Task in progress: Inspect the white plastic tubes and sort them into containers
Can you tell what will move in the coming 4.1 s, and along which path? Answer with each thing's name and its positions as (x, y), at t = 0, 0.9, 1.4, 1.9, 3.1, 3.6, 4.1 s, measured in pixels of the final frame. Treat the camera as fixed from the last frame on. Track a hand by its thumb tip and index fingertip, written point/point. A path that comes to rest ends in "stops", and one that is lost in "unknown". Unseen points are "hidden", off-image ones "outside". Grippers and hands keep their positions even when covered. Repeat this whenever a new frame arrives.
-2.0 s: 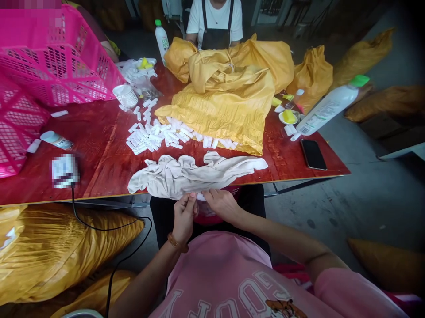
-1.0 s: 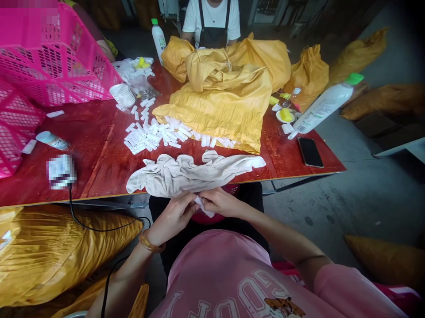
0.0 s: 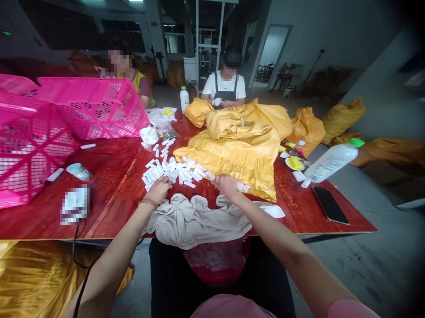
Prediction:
white plastic tube: (212, 178) (229, 240) (230, 250) (228, 253) (230, 264) (226, 268) (225, 284)
white plastic tube cap: (166, 179) (217, 232) (218, 242) (217, 247) (219, 253) (216, 256) (216, 267)
left hand: (167, 187)/(174, 187) (215, 238)/(212, 229) (220, 247)/(217, 235) (218, 247)/(216, 263) (221, 262)/(223, 261) (218, 266)/(221, 266) (217, 276)/(218, 277)
right hand: (214, 181)/(219, 182) (228, 252)/(227, 253) (228, 258)/(223, 256) (229, 258)/(222, 254) (226, 259)/(225, 264) (225, 265)/(221, 270) (219, 270)/(224, 280)

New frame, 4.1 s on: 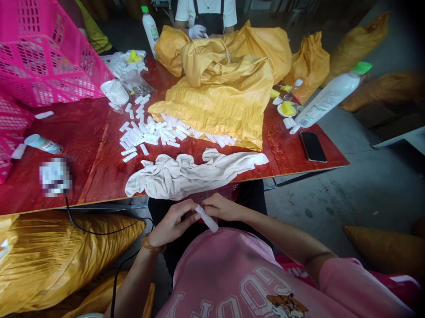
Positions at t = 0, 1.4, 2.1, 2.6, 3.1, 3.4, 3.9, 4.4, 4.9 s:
white plastic tube: hidden (210, 138) (212, 195) (208, 195) (205, 197) (209, 199) hidden hidden hidden
white plastic tube cap: hidden (146, 150) (202, 195) (199, 195) hidden hidden hidden hidden hidden
white plastic tube: hidden hidden hidden hidden hidden hidden (226, 138) (217, 145) (224, 164)
white plastic tube cap: hidden hidden hidden hidden hidden hidden (131, 154) (151, 176) (190, 181)
left hand: (200, 215)/(201, 216) (150, 153)/(147, 153) (201, 196)/(202, 190) (198, 196)/(199, 207) (198, 197)/(200, 211) (211, 209)/(212, 211) (139, 156)/(131, 158) (159, 177)/(156, 178) (181, 182)/(186, 176)
right hand: (203, 211)/(208, 217) (215, 142)/(218, 139) (210, 199)/(208, 198) (208, 200)/(204, 197) (207, 200)/(203, 196) (207, 203)/(204, 203) (213, 161)/(214, 164) (218, 148)/(219, 145) (226, 159)/(217, 162)

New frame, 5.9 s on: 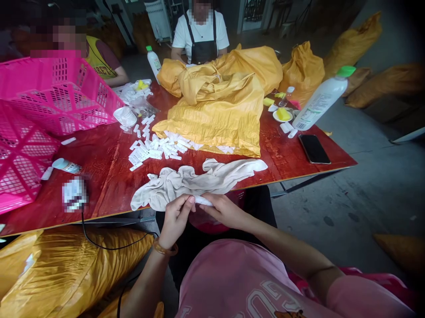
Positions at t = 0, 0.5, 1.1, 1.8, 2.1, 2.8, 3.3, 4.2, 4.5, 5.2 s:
white plastic tube: hidden hidden (222, 150) (217, 149) (220, 173) (204, 204) (203, 200) (211, 218) (209, 224) (214, 204)
white plastic tube cap: hidden hidden (130, 166) (162, 186) (173, 191) (194, 202) (196, 205) (201, 211) (200, 214) hidden
left hand: (193, 199)/(194, 209) (196, 197)/(196, 211) (139, 165)/(132, 163) (161, 190)/(161, 183) (171, 191)/(173, 188) (198, 200)/(200, 199) (193, 200)/(194, 211) (202, 217)/(203, 218) (203, 222)/(203, 223) (173, 162)/(176, 156)
right hand: (202, 207)/(199, 206) (203, 206)/(199, 204) (219, 217)/(213, 208) (220, 152)/(220, 148) (221, 167)/(218, 169) (204, 208)/(199, 204) (204, 205)/(200, 202) (206, 212)/(206, 218) (204, 218)/(212, 219) (223, 206)/(218, 204)

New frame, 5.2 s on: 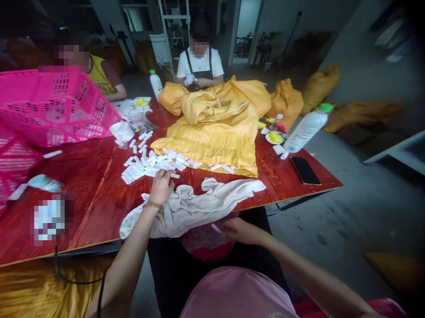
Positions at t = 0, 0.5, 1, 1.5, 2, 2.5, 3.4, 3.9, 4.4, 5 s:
white plastic tube: (228, 170) (227, 169) (229, 203) (214, 227) (207, 222) (212, 233) hidden hidden hidden hidden
white plastic tube cap: (174, 176) (174, 191) (195, 210) (203, 228) hidden hidden hidden hidden hidden hidden
white plastic tube: hidden hidden hidden hidden hidden hidden hidden (223, 164) (218, 185) (214, 228)
white plastic tube cap: hidden hidden hidden hidden hidden hidden (151, 174) (173, 199) (188, 212) (202, 225)
left hand: (173, 181)/(177, 175) (179, 191)/(177, 187) (194, 215)/(195, 204) (209, 230)/(210, 221) (201, 223)/(201, 235) (206, 231)/(207, 245) (152, 178)/(153, 175) (171, 203)/(172, 198) (184, 217)/(182, 208) (205, 229)/(203, 218)
right hand: (226, 230)/(221, 228) (228, 172)/(230, 171) (229, 197)/(224, 199) (212, 230)/(209, 230) (213, 225)/(206, 220) (214, 233)/(209, 227) (235, 184)/(226, 184) (226, 166)/(223, 167) (220, 189)/(214, 182) (212, 235)/(207, 231)

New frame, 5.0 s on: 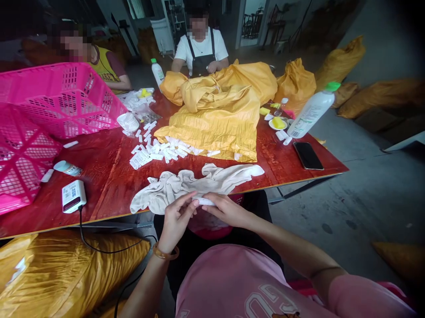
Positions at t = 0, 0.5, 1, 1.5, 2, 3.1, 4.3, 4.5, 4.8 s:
white plastic tube: (207, 202) (205, 204) (216, 205) hidden hidden hidden hidden hidden hidden
white plastic tube: hidden hidden hidden (211, 154) (209, 195) (208, 198) hidden hidden hidden
white plastic tube cap: hidden hidden (155, 155) (168, 166) (193, 193) hidden hidden hidden hidden
white plastic tube: hidden hidden hidden hidden hidden hidden (231, 154) (227, 164) (216, 186)
white plastic tube cap: hidden hidden hidden hidden hidden hidden (163, 168) (169, 181) (182, 182)
left hand: (198, 203)/(198, 195) (203, 211)/(206, 219) (165, 157)/(162, 157) (171, 170)/(168, 170) (193, 193)/(193, 189) (199, 197)/(198, 202) (166, 170)/(162, 171) (173, 181)/(170, 180) (188, 187)/(184, 186)
right hand: (204, 208)/(200, 205) (206, 209)/(201, 204) (222, 210)/(215, 201) (214, 154)/(212, 154) (206, 202)/(206, 203) (211, 204)/(209, 201) (230, 153)/(236, 153) unknown

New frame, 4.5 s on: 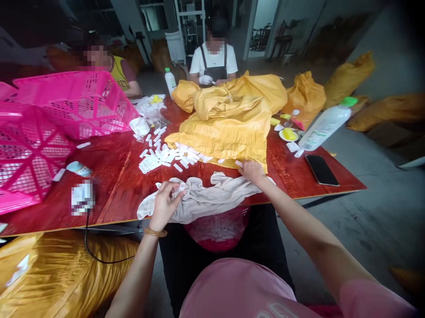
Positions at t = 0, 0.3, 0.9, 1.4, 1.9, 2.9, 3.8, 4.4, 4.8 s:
white plastic tube: (237, 175) (228, 198) (220, 215) (215, 213) (220, 216) (221, 229) (220, 239) hidden hidden
white plastic tube cap: (179, 189) (195, 193) (211, 210) hidden hidden (212, 220) (214, 228) hidden hidden
white plastic tube cap: hidden hidden hidden hidden hidden hidden hidden (178, 167) (180, 178)
left hand: (184, 190)/(181, 188) (201, 198)/(196, 196) (213, 207)/(216, 210) (208, 211)/(207, 224) (214, 218)/(216, 224) (217, 231)/(213, 231) (220, 237)/(215, 235) (177, 171)/(181, 165) (182, 179)/(181, 175)

